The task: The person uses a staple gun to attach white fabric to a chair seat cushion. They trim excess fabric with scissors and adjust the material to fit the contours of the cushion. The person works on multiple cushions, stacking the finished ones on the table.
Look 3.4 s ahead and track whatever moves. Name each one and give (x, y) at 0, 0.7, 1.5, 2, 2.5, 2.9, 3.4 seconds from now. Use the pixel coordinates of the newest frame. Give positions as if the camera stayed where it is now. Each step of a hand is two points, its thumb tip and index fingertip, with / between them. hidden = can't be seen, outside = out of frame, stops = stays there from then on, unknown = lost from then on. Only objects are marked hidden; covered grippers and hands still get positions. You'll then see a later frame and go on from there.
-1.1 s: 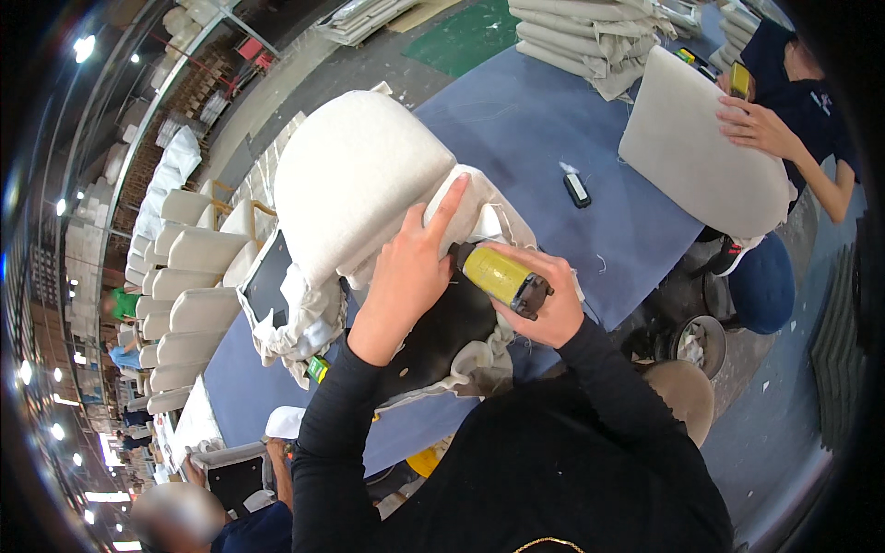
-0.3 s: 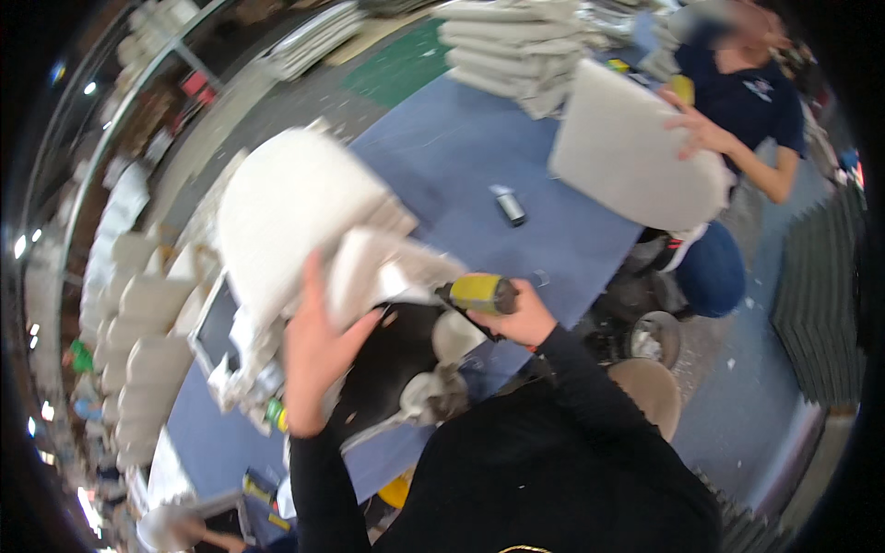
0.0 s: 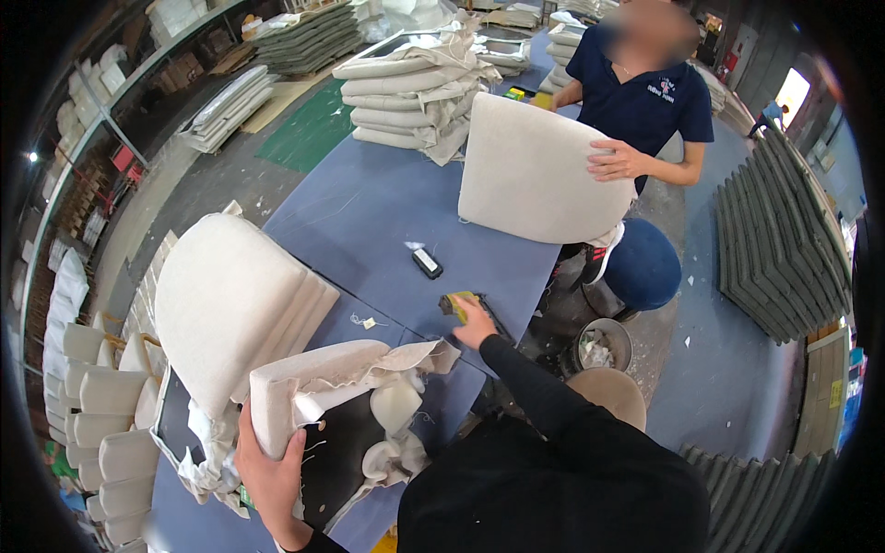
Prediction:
yellow staple gun: (467, 308) (453, 321) (453, 321) (454, 314) (366, 370) (290, 406) (294, 394)
seat cushion with loose white fabric and black underside: (343, 429) (353, 447) (306, 332) (301, 338) (295, 343) (293, 333) (291, 333)
left hand: (299, 440)/(251, 401) (340, 549)/(301, 524) (271, 395)/(235, 370) (218, 373)/(230, 373) (227, 381)/(247, 386) (226, 382)/(222, 373) (238, 393)/(229, 371)
right hand: (452, 326)/(450, 293) (387, 326)/(369, 344) (456, 366)/(457, 346) (453, 340)/(453, 314) (368, 378)/(369, 363) (304, 422)/(294, 389) (304, 409)/(299, 383)

